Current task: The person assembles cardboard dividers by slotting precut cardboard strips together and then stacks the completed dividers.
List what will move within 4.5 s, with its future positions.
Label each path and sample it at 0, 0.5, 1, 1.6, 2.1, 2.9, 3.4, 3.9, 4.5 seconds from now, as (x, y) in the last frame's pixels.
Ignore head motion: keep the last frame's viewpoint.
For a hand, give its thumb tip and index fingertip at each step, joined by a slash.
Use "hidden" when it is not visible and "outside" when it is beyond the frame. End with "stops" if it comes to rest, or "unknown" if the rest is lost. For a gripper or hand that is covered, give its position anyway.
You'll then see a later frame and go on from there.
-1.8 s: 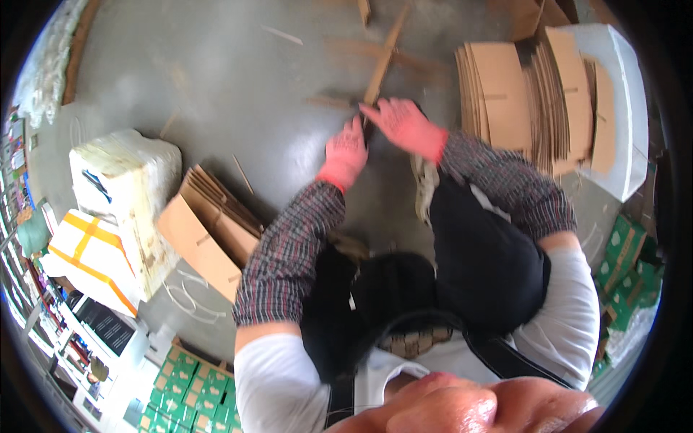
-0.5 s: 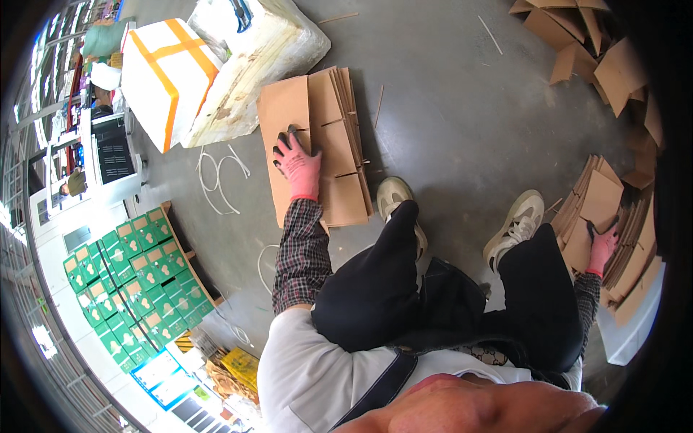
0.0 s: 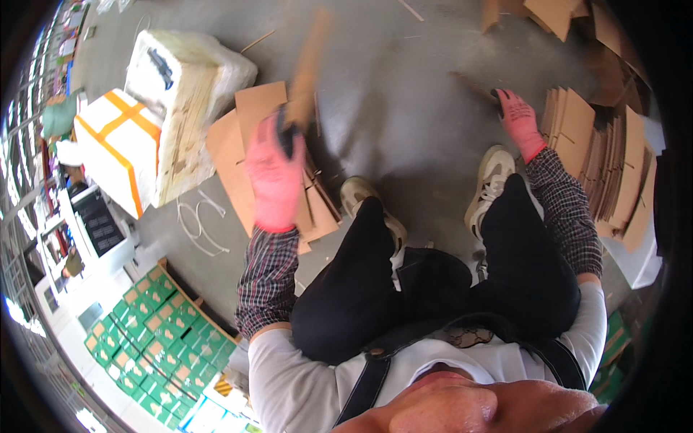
long two-slot cardboard strip: (301, 97) (429, 101) (439, 91) (408, 78) (407, 74) (420, 86) (428, 84) hidden hidden
short one-slot cardboard strip: (482, 91) (423, 82) (428, 88) (411, 52) (415, 45) (434, 57) (441, 62) hidden hidden
short one-slot cardboard strip: (574, 132) (574, 132) (574, 132) (552, 146) (409, 86) (398, 110) (413, 111) hidden hidden
left hand: (299, 133)/(281, 111) (425, 121)/(419, 102) (427, 124)/(413, 101) (386, 139)/(378, 109) (402, 129)/(395, 113) (407, 137)/(399, 117) (422, 142)/(411, 120) (400, 133)/(404, 121) (299, 150)/(246, 140)
right hand: (500, 109)/(500, 87) (453, 123)/(436, 95) (427, 112)/(418, 82) (540, 157)/(570, 133) (462, 130)/(438, 111) (452, 125)/(426, 113) (452, 139)/(433, 127) unknown

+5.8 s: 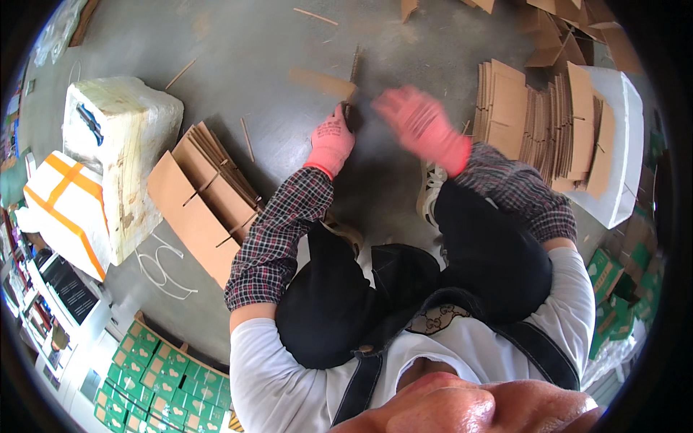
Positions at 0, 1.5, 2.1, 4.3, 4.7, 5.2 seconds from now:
long two-slot cardboard strip: (350, 103) (351, 105) (337, 85) hidden hidden hidden
short one-slot cardboard strip: (346, 91) (346, 114) (325, 61) hidden hidden hidden
long two-slot cardboard strip: (195, 219) (195, 219) (195, 219) (195, 219) (195, 219) (175, 230)
short one-slot cardboard strip: hidden hidden hidden (539, 117) (496, 106) (514, 81)
left hand: (349, 130)/(339, 104) (351, 140)/(347, 125) (326, 141)/(312, 117) (339, 164)/(347, 151) (285, 186)/(255, 168) (178, 236)/(162, 233)
right hand: (399, 123)/(378, 102) (373, 121)/(350, 108) (485, 134)/(517, 123) unknown

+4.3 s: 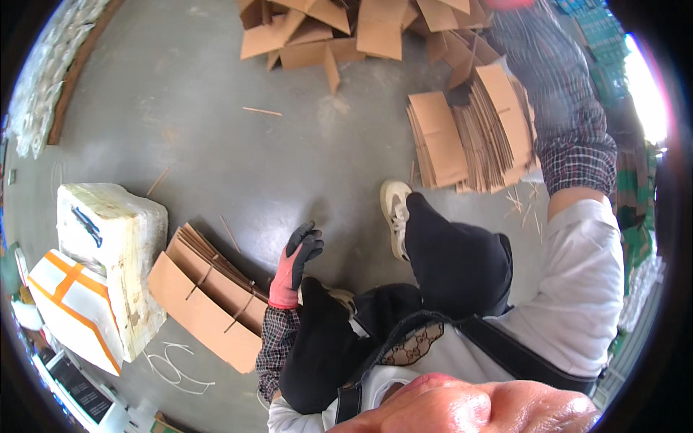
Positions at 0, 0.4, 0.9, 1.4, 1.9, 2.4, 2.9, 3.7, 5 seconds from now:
long two-slot cardboard strip: (204, 314) (204, 314) (181, 328) (285, 181) (285, 182) (292, 191) (289, 188) (286, 183) hidden
short one-slot cardboard strip: (440, 136) (424, 140) (427, 113) (282, 170) (272, 189) (287, 189) (291, 163) (286, 148) hidden
short one-slot cardboard strip: hidden hidden hidden (413, 139) (413, 139) (413, 139) (417, 155) (267, 221) hidden
left hand: (307, 239)/(311, 226) (268, 272)/(238, 262) (184, 334)/(168, 333) (292, 207)/(279, 190) (291, 216)/(281, 204) (299, 217)/(281, 200) (289, 244)/(276, 229) (299, 228)/(286, 211) (305, 258)/(304, 245)

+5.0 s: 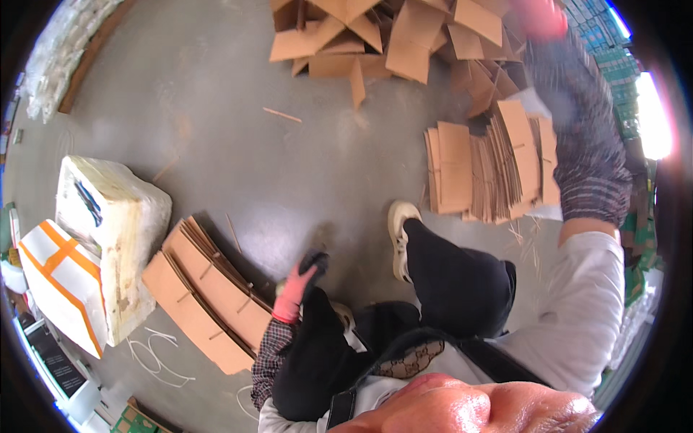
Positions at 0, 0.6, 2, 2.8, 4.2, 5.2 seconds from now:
long two-slot cardboard strip: (195, 316) (193, 316) (331, 185) (326, 185) (331, 177) hidden
short one-slot cardboard strip: (455, 167) (453, 164) (344, 162) (320, 178) (336, 149) hidden
short one-slot cardboard strip: hidden hidden (443, 163) (443, 163) (316, 182) hidden
left hand: (322, 265)/(323, 251) (239, 287)/(199, 295) (337, 216)/(327, 195) (332, 219)/(318, 193) (327, 228)/(320, 210) (292, 269)/(280, 252)

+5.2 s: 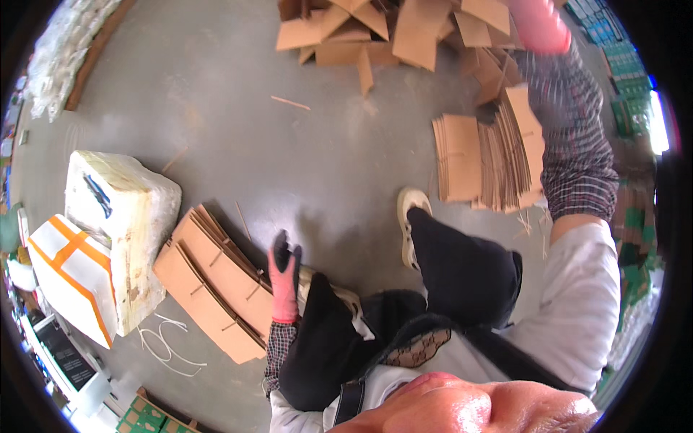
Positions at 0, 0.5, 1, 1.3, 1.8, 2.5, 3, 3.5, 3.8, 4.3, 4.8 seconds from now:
long two-slot cardboard strip: (206, 305) (206, 305) (189, 283) (170, 280) (323, 169) (311, 162) (317, 186) (311, 166) (307, 162) (311, 156) hidden
short one-slot cardboard strip: (462, 158) (462, 158) (459, 159) (450, 152) (447, 135) (308, 155) (322, 162) (314, 140) (306, 137) (309, 132) hidden
short one-slot cardboard strip: hidden hidden hidden hidden hidden (448, 140) (445, 146) (441, 133) (316, 193) (304, 184) hidden
left hand: (293, 252)/(280, 235) (233, 287)/(191, 298) (215, 307)/(188, 303) (180, 317)/(164, 307) (317, 197)/(305, 172) (313, 189)/(301, 168) (314, 239)/(297, 215) (312, 212)/(298, 192) (322, 211)/(309, 197) (323, 205)/(306, 200) (280, 249)/(270, 234)

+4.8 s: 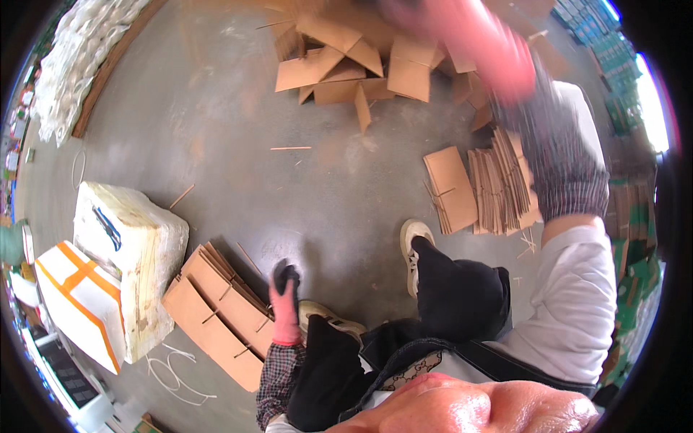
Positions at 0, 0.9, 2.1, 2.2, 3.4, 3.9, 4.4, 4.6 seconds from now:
long two-slot cardboard strip: (214, 333) (210, 338) (310, 215) (310, 213) (337, 207) (338, 220) (316, 207) (319, 214)
short one-slot cardboard strip: (452, 188) (434, 186) (442, 186) (431, 172) (333, 204) (334, 210) (307, 176) (313, 183)
short one-slot cardboard strip: hidden hidden hidden hidden (447, 175) (447, 175) (428, 194) (431, 191)
left hand: (287, 284)/(277, 270) (256, 318)/(217, 330) (313, 235)/(294, 212) (311, 230)/(295, 207) (344, 248)/(333, 217) (345, 251)/(321, 224) (323, 262)/(307, 238) (331, 269)/(312, 244)
right hand: (371, 26)/outside (443, 205)/(450, 181) (453, 193)/(459, 174) (448, 180)/(451, 159) (357, 203)/(333, 186) (365, 210)/(355, 176) (434, 212)/(443, 183) (441, 207)/(455, 178)

